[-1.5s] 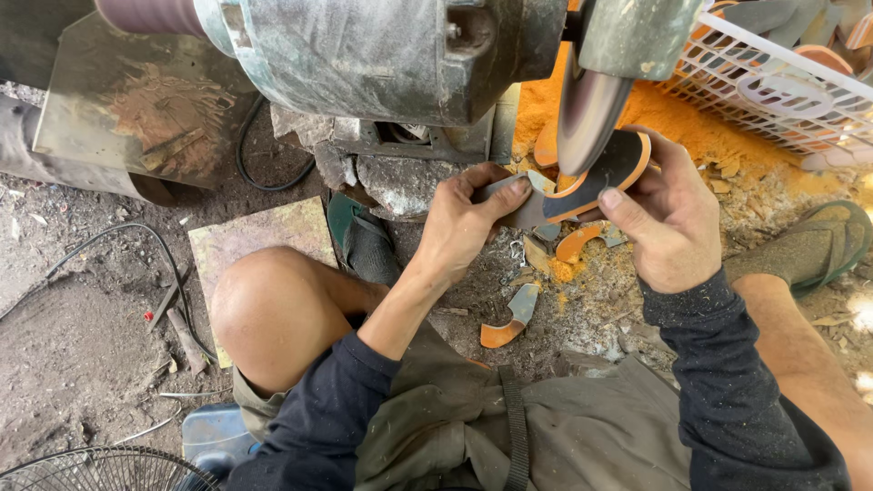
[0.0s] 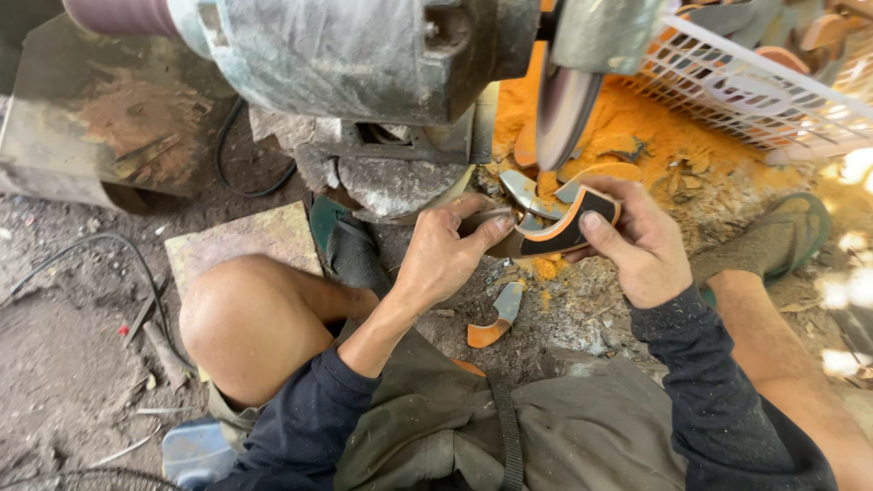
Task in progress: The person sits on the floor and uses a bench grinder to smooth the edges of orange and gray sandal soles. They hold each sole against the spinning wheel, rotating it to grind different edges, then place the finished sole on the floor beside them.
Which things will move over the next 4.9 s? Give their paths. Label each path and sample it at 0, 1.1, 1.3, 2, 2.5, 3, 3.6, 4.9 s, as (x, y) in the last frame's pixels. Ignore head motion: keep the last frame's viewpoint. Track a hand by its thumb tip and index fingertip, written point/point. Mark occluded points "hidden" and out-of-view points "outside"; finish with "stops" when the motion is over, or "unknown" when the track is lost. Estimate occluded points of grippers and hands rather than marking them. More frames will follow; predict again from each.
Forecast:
orange and gray curved sole piece: (496, 323) (496, 323) (502, 319) (561, 279) (596, 223) (621, 174) (617, 193) (597, 168)
left hand: (506, 224)/(501, 213) (513, 231)/(498, 229) (518, 235)/(501, 232) (582, 296)/(566, 256) (618, 249)/(623, 252) (625, 224)/(633, 216) (619, 241)/(625, 243) (626, 220)/(609, 195)
right hand: (591, 218)/(583, 188) (519, 318)/(508, 312) (488, 335)/(482, 322) (620, 209)/(597, 190) (591, 165)/(576, 146) (593, 135)/(578, 118) (585, 157)/(570, 147) (594, 173)/(582, 146)

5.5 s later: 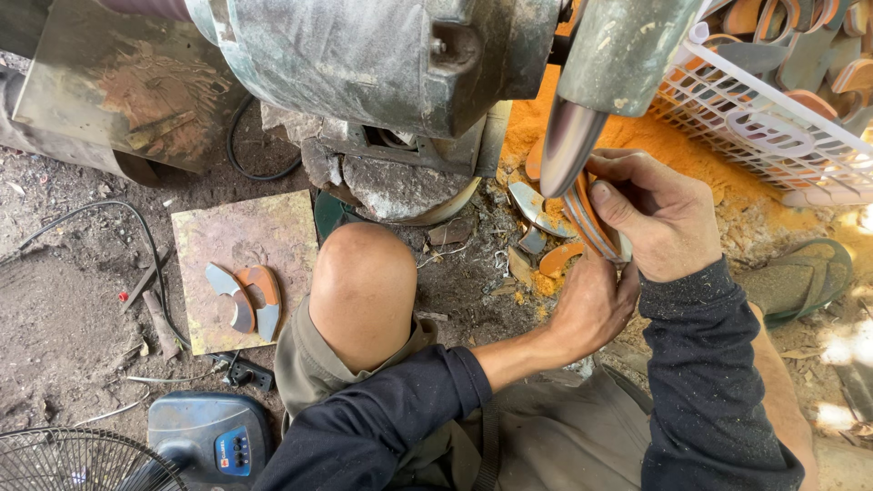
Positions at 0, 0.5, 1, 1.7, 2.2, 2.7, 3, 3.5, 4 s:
orange and gray curved sole piece: (595, 222) (590, 227) (583, 229) (577, 224) (577, 215) (582, 202) (583, 195) (591, 182) (569, 244)
left hand: (625, 274)/(621, 262) (628, 282)/(614, 300) (608, 293)/(596, 300) (595, 286)/(588, 291) (592, 275)/(584, 275) (593, 258)/(586, 267) (591, 250)/(580, 267) (562, 242)/(550, 225) (496, 222)/(508, 179)
right hand: (598, 193)/(590, 170) (597, 191)/(591, 166) (598, 192)/(598, 162) (601, 183)/(606, 153) (605, 171)/(612, 140) (612, 155)/(620, 126) (614, 147)/(623, 126) (634, 149)/(637, 122) (598, 277)/(589, 243)

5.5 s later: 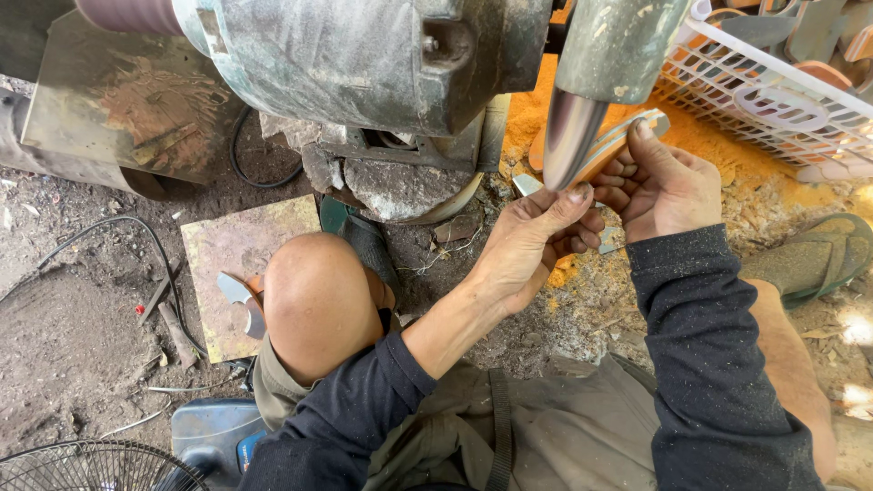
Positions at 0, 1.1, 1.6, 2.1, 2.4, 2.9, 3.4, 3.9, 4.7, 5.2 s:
orange and gray curved sole piece: (607, 150) (591, 166) (586, 179) (582, 193) (582, 197) (594, 199) (610, 242) (586, 187) (587, 178) (581, 177)
left hand: (577, 195)/(591, 202) (585, 201)/(602, 203) (588, 209)/(612, 209) (591, 226)/(612, 222) (595, 237)/(613, 232) (614, 280)/(621, 275) (545, 270)/(551, 216) (544, 228)/(529, 215) (544, 215)/(527, 199) (534, 217)/(518, 207)
right hand: (652, 129)/(620, 144) (618, 118)/(612, 129) (600, 132)/(605, 138) (585, 160)/(594, 155) (580, 175)/(591, 164) (600, 203)/(599, 192) (647, 164)/(594, 223) (608, 195)/(647, 138) (602, 174)/(647, 111) (592, 174)/(631, 122)

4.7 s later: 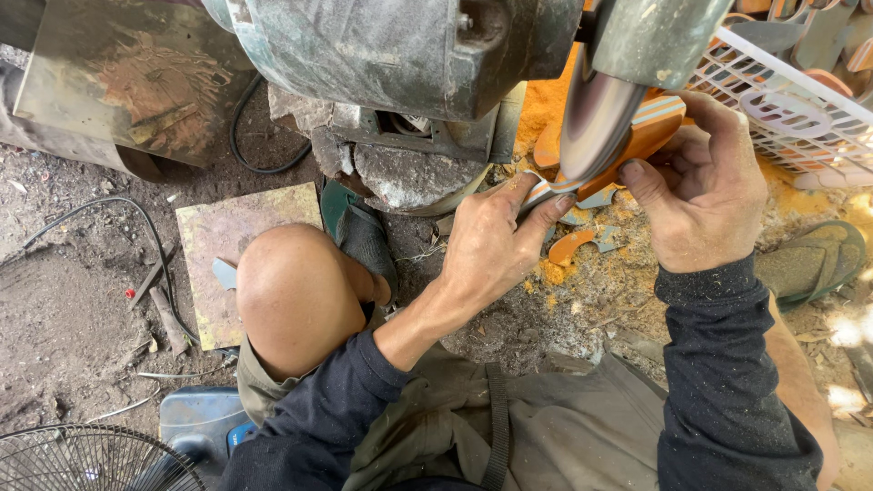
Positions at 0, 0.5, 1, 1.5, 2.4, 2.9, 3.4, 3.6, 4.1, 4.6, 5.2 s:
orange and gray curved sole piece: (611, 166) (605, 165) (591, 180) (578, 189) (565, 198) (584, 200) (613, 177) (607, 179) (599, 183) (592, 188) (585, 191)
left hand: (566, 203)/(546, 187) (556, 204)/(537, 195) (549, 209)/(527, 199) (544, 213)/(519, 204) (529, 224)/(508, 223) (527, 236)/(526, 216) (553, 191)/(554, 187) (549, 183)/(551, 185) (546, 180)/(543, 184) (536, 182)/(535, 185) (530, 182)/(529, 188)
right hand: (628, 163)/(678, 100) (616, 163)/(659, 111) (609, 173)/(646, 118) (598, 183)/(631, 133) (580, 199)/(605, 155) (608, 214)/(619, 167) (654, 177)/(670, 97) (645, 170)/(665, 92) (639, 166)/(660, 92) (622, 177)/(656, 108) (611, 189)/(656, 130)

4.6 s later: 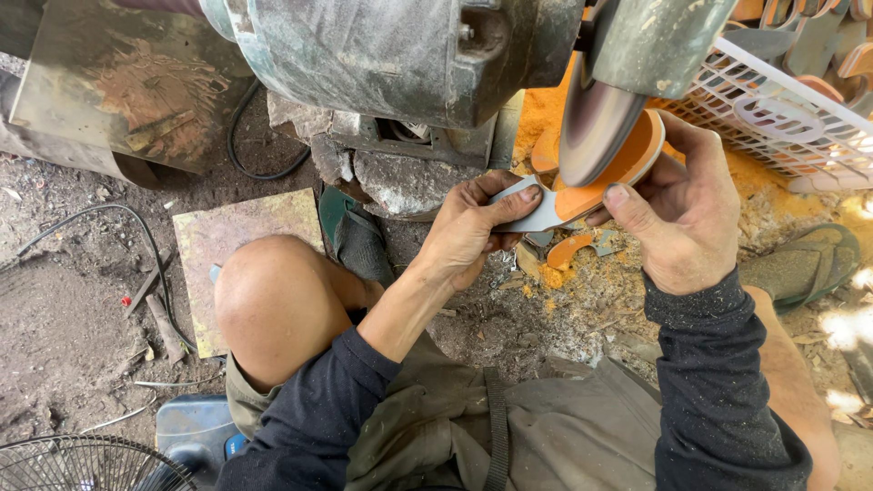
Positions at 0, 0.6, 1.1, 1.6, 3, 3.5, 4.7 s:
orange and gray curved sole piece: (587, 198) (582, 200) (577, 211) (570, 222) hidden (864, 75) (864, 75)
orange and gray curved sole piece: (573, 245) (573, 245) (573, 245) (573, 245) (573, 245) (605, 246) (689, 216)
left hand: (531, 191)/(531, 194) (526, 191)/(525, 197) (520, 196)/(519, 203) (512, 207)/(511, 213) (537, 249)/(527, 232) (541, 255)/(529, 241) (660, 249)/(667, 240)
right hand: (616, 187)/(649, 120) (605, 200)/(649, 141) (593, 217)/(640, 167) (584, 233)/(632, 190) (614, 208)/(608, 203) (562, 265)/(559, 253) (623, 161)/(608, 134)

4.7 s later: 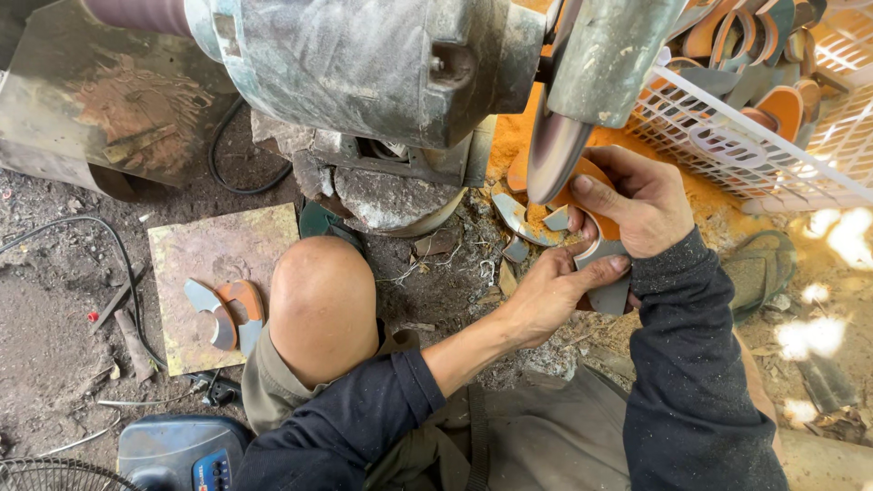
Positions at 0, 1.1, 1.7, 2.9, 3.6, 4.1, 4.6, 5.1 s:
orange and gray curved sole piece: hidden (520, 285) hidden (632, 185) (612, 203) (588, 197) (585, 188) (599, 174)
left hand: (617, 264)/(625, 255) (588, 295)/(582, 286) (582, 262)/(563, 220) (618, 280)/(614, 296) (598, 292)/(589, 293) (583, 285)/(573, 285) (580, 273)/(569, 278) (579, 261)/(573, 270)
right hand: (581, 183)/(569, 158) (592, 228)/(574, 208) (595, 209)/(594, 172) (589, 195)/(581, 165) (586, 196)/(582, 166) (585, 192)/(585, 162) (588, 182)/(592, 154) (592, 169)/(596, 144)

